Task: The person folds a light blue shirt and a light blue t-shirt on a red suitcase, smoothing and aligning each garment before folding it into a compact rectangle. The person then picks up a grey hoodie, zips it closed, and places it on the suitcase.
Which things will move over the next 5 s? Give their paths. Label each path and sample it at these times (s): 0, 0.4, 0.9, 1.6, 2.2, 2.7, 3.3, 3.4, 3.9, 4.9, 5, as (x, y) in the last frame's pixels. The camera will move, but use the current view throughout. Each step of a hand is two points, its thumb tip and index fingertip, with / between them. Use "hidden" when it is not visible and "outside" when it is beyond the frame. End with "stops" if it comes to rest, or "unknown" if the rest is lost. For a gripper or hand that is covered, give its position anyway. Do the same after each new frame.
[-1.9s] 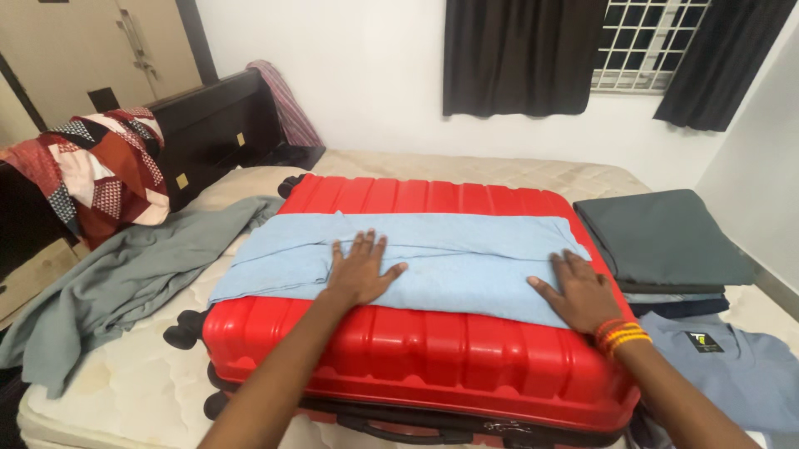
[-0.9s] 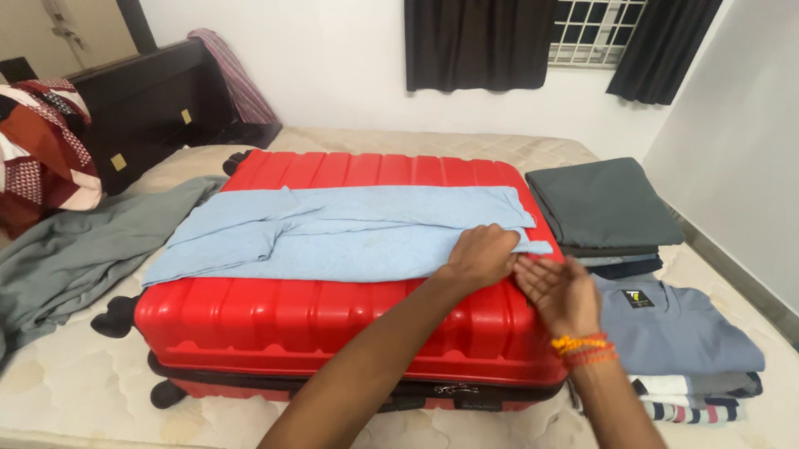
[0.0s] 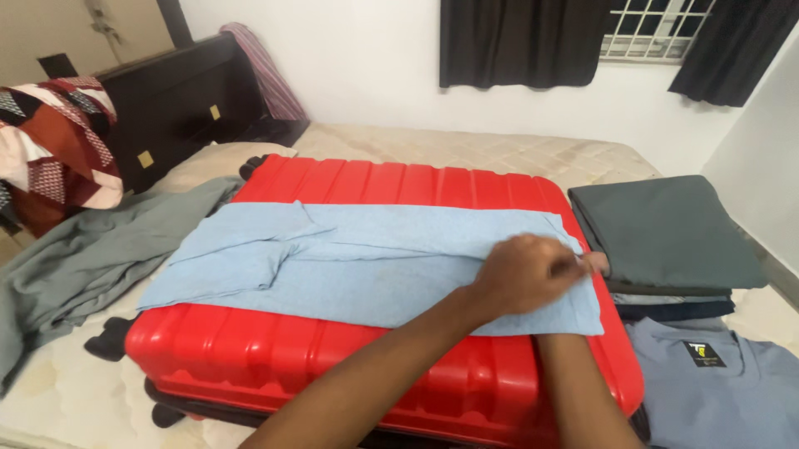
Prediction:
light blue t-shirt: (375, 264) (371, 261) (342, 263) (315, 262) (320, 264) (320, 263) (319, 264) (321, 265) (396, 263) (361, 278) (367, 277)
left hand: (585, 268)/(555, 274) (570, 229)/(527, 213) (476, 177)/(475, 171) (341, 184)/(358, 180) (406, 245)/(392, 220) (410, 245)/(391, 220) (412, 248)/(392, 222) (414, 247)/(394, 222) (504, 234)/(491, 223) (363, 223)/(369, 217) (363, 234)/(358, 211)
right hand: (601, 258)/(566, 244) (594, 232)/(538, 213) (504, 179)/(496, 165) (370, 207)/(376, 201) (412, 253)/(445, 227) (425, 271)/(456, 254) (426, 244)/(433, 237) (433, 248)/(436, 238) (532, 261)/(525, 228) (442, 246)/(435, 247) (440, 254)/(436, 255)

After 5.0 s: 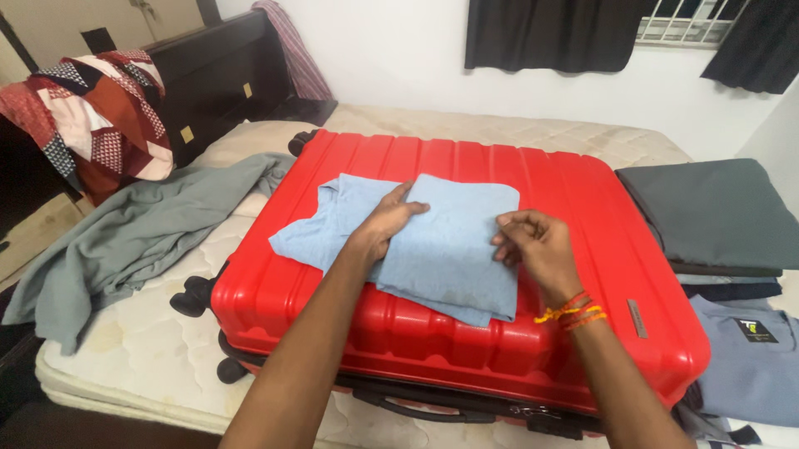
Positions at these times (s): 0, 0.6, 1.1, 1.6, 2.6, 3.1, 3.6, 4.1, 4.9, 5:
light blue t-shirt: (424, 246) (408, 241) (403, 240) (401, 241) (445, 235) (413, 242) (423, 239) (427, 240) (429, 215) (438, 214)
left hand: (425, 204)/(416, 183) (466, 223)/(457, 200) (472, 229)/(452, 201) (462, 232)/(451, 203) (422, 130)/(437, 161) (382, 216)/(372, 210) (444, 231)/(428, 197) (438, 216)/(423, 194) (409, 172)/(458, 162) (416, 168)/(466, 158)
right hand: (505, 223)/(499, 225) (466, 251)/(484, 224) (458, 282)/(492, 240) (496, 239)/(483, 240) (455, 166)/(452, 160) (460, 209)/(452, 212) (479, 232)/(486, 234) (456, 217)/(453, 220) (444, 319)/(425, 292) (446, 364)/(441, 355)

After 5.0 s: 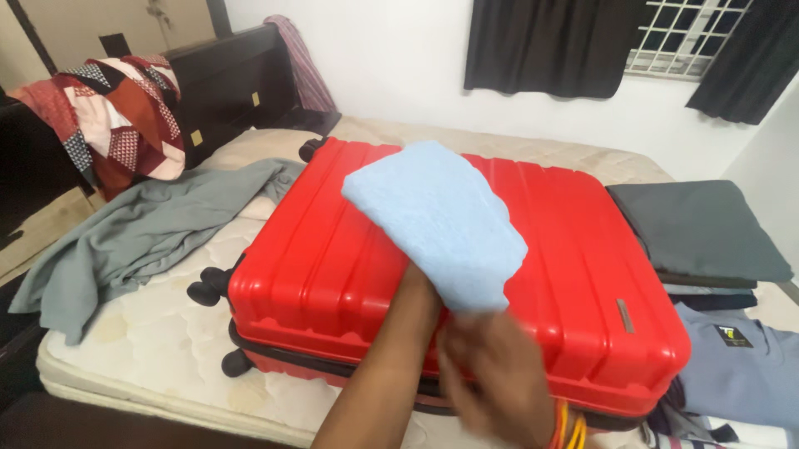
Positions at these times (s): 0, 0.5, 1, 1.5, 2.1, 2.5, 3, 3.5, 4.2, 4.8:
light blue t-shirt: (443, 222) (493, 234) (595, 265) (744, 314) outside (770, 345) (753, 341) (785, 350) (765, 365) hidden
left hand: (424, 179)/(469, 172) (486, 185)/(516, 179) (533, 216)/(554, 211) (609, 241)/(659, 244) (742, 363)/(683, 307) (726, 353)/(687, 306) (752, 374)/(725, 331) (771, 363)/(721, 326) (526, 177)/(509, 166) (217, 201)/(219, 201)
right hand: (450, 352)/(446, 341) (531, 279)/(504, 258) (735, 265)/(691, 238) outside outside outside (732, 339)/(733, 315) (731, 328)/(738, 316) (558, 206)/(549, 200) (328, 196)/(320, 192)

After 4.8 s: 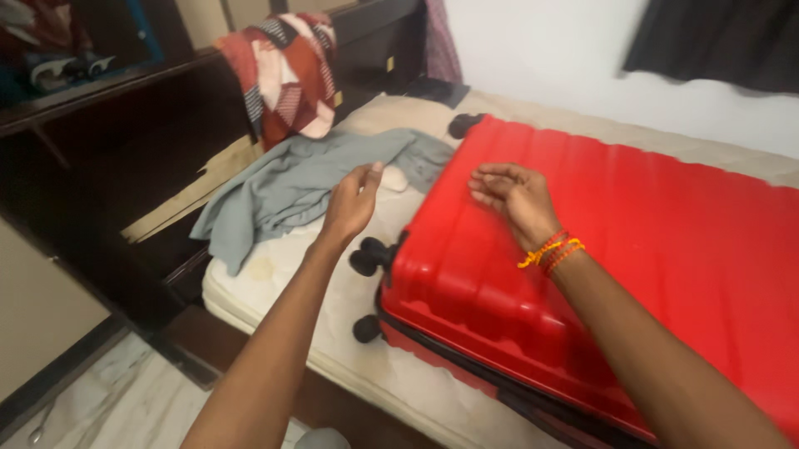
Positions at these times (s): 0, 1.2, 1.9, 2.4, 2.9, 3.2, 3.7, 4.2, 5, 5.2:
grey zip hoodie: (300, 181) (317, 178) (354, 210) (639, 109) (633, 218) (629, 251) (626, 274) (605, 277) (593, 263) (620, 232)
left hand: (378, 167)/(373, 166) (303, 246)/(294, 226) (391, 123)/(394, 111) (433, 203)/(412, 129) (567, 310)/(569, 280) (595, 381)/(547, 359) (482, 172)/(459, 184) (499, 170)/(514, 156) (472, 106)/(491, 106) (523, 65)/(525, 52)
right hand: (490, 178)/(481, 171) (366, 225)/(371, 226) (403, 154)/(400, 139) (739, 47)/(739, 33) outside (756, 319)/(774, 252) outside (720, 213)/(713, 207) (645, 160)/(636, 157) (791, 106)/(783, 99)

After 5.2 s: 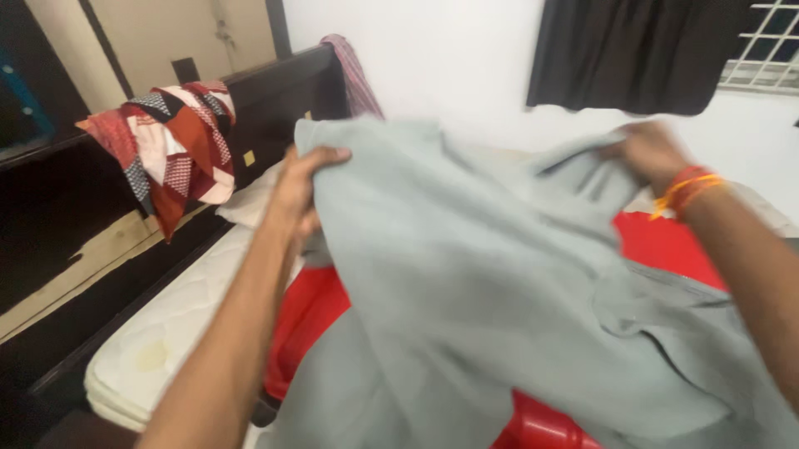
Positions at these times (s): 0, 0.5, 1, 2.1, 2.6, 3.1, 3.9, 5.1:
grey zip hoodie: (487, 281) (533, 266) (524, 284) (474, 302) stops
left hand: (343, 149)/(349, 136) (397, 141)/(366, 115) (483, 332)/(436, 261) outside outside/(676, 447) outside (637, 438)/outside (676, 439)/(659, 432)
right hand: (607, 154)/(602, 147) (718, 195)/(754, 171) (733, 368)/(747, 353) (679, 428)/(668, 399) outside/(662, 416) (676, 441)/(672, 424) (664, 447)/(675, 438) outside

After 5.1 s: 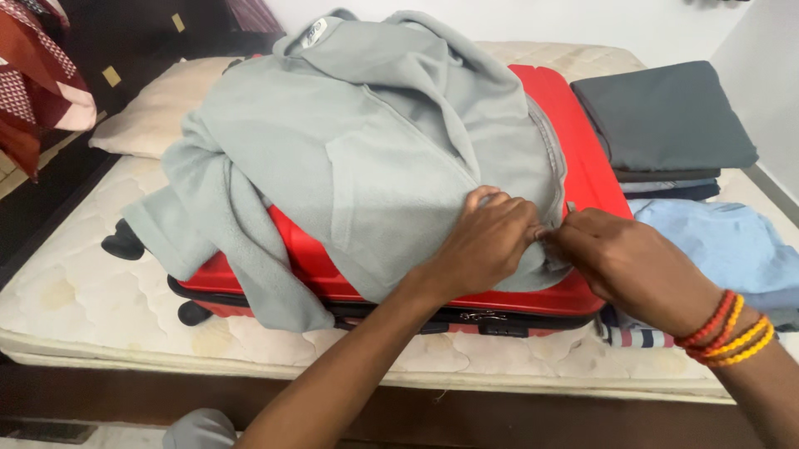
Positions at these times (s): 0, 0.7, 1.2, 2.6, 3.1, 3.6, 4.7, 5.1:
left hand: (539, 229)/(529, 230) (524, 223)/(508, 214) (516, 267)/(523, 279) (528, 273)/(533, 266) (534, 274)/(542, 271) (537, 284)/(540, 279) (520, 282)/(528, 283) (516, 278)/(517, 285)
right hand: (577, 259)/(552, 243) (564, 276)/(563, 267) (560, 276)/(554, 269) (554, 284)/(544, 270) (557, 297)/(548, 277) (514, 252)/(509, 247) (534, 256)/(527, 248) (523, 262)/(528, 262)

